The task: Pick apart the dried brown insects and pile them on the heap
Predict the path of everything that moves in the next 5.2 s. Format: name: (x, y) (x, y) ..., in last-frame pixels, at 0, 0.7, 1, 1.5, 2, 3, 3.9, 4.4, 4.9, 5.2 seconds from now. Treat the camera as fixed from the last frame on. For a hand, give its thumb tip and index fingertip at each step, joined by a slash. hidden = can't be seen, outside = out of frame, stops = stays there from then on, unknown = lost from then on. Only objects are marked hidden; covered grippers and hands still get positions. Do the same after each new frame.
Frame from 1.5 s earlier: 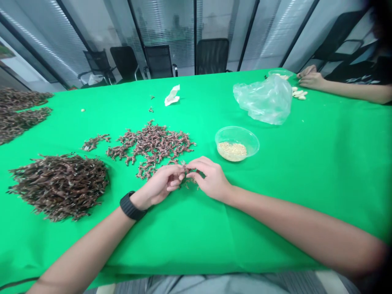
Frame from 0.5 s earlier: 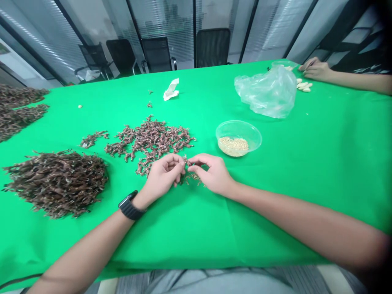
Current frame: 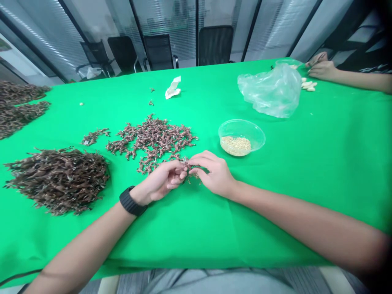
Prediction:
left hand: (186, 166)/(183, 172) (188, 168)/(184, 171) (189, 167)/(185, 172) (193, 163)/(189, 167) (190, 160)/(188, 161) (186, 165)/(188, 166) (186, 165)/(184, 169) (187, 166)/(185, 170) (186, 164)/(183, 170) (186, 167)/(182, 172)
right hand: (191, 169)/(187, 166) (191, 169)/(186, 169) (190, 170)/(187, 170) (190, 167)/(192, 166) (190, 165)/(196, 173) (183, 171)/(192, 179) (187, 174)/(194, 177) (188, 174)/(195, 177) stops

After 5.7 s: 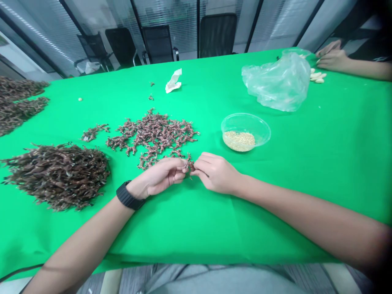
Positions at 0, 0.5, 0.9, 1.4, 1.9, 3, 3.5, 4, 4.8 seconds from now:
dried brown insect: (190, 165) (191, 165) (191, 163) (190, 162) (193, 161) outside (19, 161) hidden hidden
left hand: (188, 166)/(184, 171) (190, 166)/(188, 167) (190, 164)/(187, 164) (187, 162)/(187, 162) (192, 162)/(191, 151) outside (17, 165)/(6, 162) (17, 162)/(9, 155) (13, 158)/(5, 152)
right hand: (191, 172)/(197, 176) (191, 173)/(198, 178) (190, 173)/(201, 178) (190, 170)/(199, 177) (195, 162)/(196, 169) (196, 157)/(194, 156) stops

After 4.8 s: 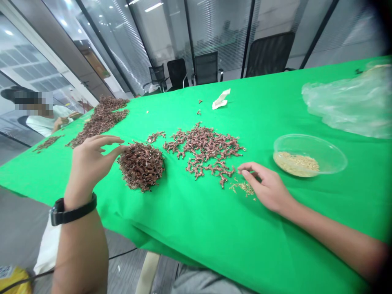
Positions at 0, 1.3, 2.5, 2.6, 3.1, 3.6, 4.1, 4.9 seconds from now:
dried brown insect: hidden hidden (233, 158) (236, 164) (237, 161) (244, 167) (244, 167) (237, 156)
left hand: (128, 146)/(124, 142) (215, 146)/(214, 147) (234, 161)/(227, 162) (238, 165)/(233, 164) (237, 166)/(236, 163) (241, 170)/(242, 170) (239, 169)/(239, 168) (235, 159)/(236, 154)
right hand: (243, 172)/(238, 171) (231, 188)/(229, 183) (243, 173)/(243, 177) (243, 171)/(243, 172) (245, 167)/(246, 164) (244, 168)/(244, 164) (244, 168)/(243, 174) (246, 165)/(245, 169)

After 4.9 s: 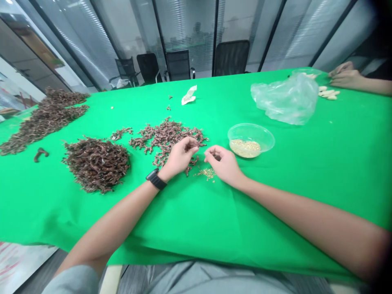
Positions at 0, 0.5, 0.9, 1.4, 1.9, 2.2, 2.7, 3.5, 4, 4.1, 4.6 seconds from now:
dried brown insect: (199, 146) (201, 152) (205, 152) (205, 151) (206, 151) (206, 151) (205, 151) (204, 151) (196, 144) (197, 144) (199, 148)
left hand: (198, 149)/(198, 145) (199, 151)/(200, 150) (204, 154)/(203, 154) (205, 156)/(205, 156) (204, 157)/(205, 157) (204, 158)/(205, 158) (204, 157)/(204, 160) (205, 159)/(206, 152) (197, 148)/(197, 144) (198, 149)/(198, 145) (200, 147)/(200, 149)
right hand: (205, 153)/(206, 158) (206, 153)/(206, 156) (208, 152)/(208, 156) (208, 153)/(208, 156) (208, 153)/(209, 157) (208, 152)/(209, 157) (207, 153)/(203, 148) (205, 152)/(204, 149) (204, 170)/(206, 171) (205, 168)/(206, 171) (207, 157)/(206, 159)

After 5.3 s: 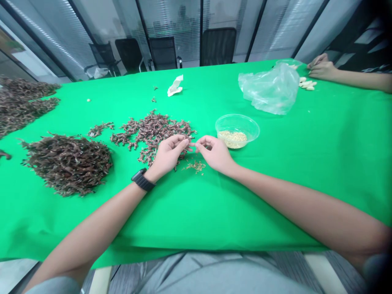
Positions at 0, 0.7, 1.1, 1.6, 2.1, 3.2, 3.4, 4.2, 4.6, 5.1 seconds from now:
left hand: (191, 141)/(190, 143) (193, 147)/(195, 147) (193, 149)/(195, 145) (192, 150)/(195, 145) (194, 149)/(195, 148) (192, 150)/(193, 144) (191, 151)/(192, 143) (192, 147)/(191, 145) (192, 148)/(193, 144) (189, 147)/(192, 141)

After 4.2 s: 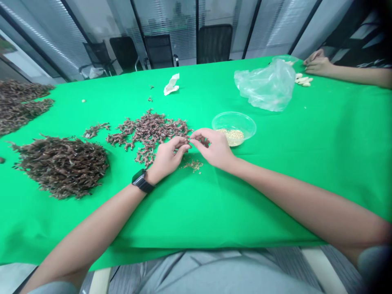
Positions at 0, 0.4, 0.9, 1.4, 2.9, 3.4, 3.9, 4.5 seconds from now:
left hand: (189, 146)/(188, 144) (189, 147)/(190, 143) (186, 146)/(189, 140) (190, 148)/(190, 145) (185, 140)/(183, 143) (184, 143)/(184, 144) (184, 145)/(185, 144) (183, 145)/(179, 148)
right hand: (192, 141)/(190, 141) (191, 141)/(190, 143) (188, 141)/(195, 145) (192, 143)/(191, 145) (186, 145)/(189, 153) (184, 146)/(189, 155) (185, 146)/(190, 155) (189, 149)/(194, 158)

